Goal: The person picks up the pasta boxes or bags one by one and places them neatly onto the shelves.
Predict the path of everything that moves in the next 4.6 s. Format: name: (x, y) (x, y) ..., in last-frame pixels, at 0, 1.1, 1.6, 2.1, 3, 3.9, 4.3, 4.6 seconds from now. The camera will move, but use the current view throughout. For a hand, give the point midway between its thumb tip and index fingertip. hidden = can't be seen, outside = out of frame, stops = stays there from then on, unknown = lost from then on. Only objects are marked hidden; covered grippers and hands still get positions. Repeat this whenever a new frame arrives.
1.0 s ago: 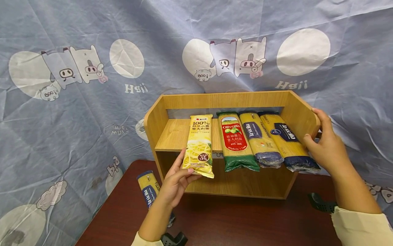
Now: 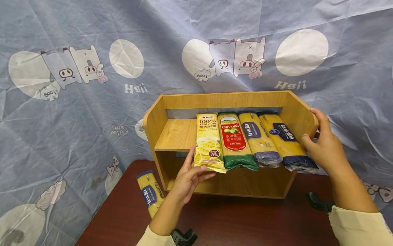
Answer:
left hand: (204, 155) (196, 166) (188, 171) (175, 179) (157, 199) (159, 210) (158, 208) (156, 203)

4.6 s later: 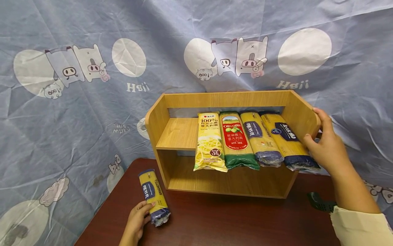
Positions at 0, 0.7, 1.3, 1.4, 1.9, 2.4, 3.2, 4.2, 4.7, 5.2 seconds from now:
blue and yellow La Sicilia spaghetti bag: (154, 196) (151, 195) (151, 195) (152, 195) (153, 195) (153, 193) (148, 189) (143, 183) (140, 179) (139, 177)
left hand: (158, 201) (151, 199) (154, 199) (156, 199) (158, 200) (158, 200) (156, 197) (153, 194) stops

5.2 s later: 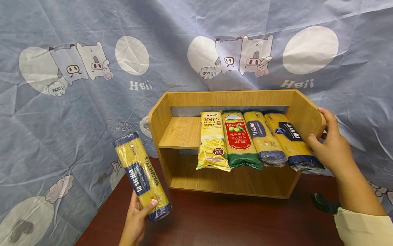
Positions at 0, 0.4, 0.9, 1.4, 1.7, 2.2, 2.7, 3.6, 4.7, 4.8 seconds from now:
blue and yellow La Sicilia spaghetti bag: (142, 176) (151, 174) (164, 173) (170, 173) (173, 172) (174, 170) (174, 165) (176, 157) (179, 150) (179, 150)
left hand: (155, 191) (161, 190) (170, 189) (174, 188) (176, 187) (178, 184) (179, 178) (179, 163) (173, 164) (175, 166)

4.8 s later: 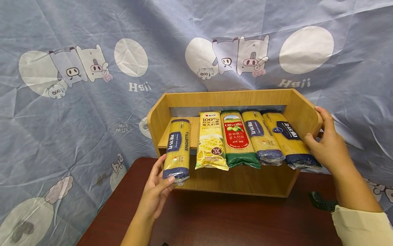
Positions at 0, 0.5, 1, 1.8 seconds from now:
blue and yellow La Sicilia spaghetti bag: (178, 150) (179, 149) (184, 143) (187, 138)
left hand: (174, 166) (176, 166) (180, 158) (184, 151)

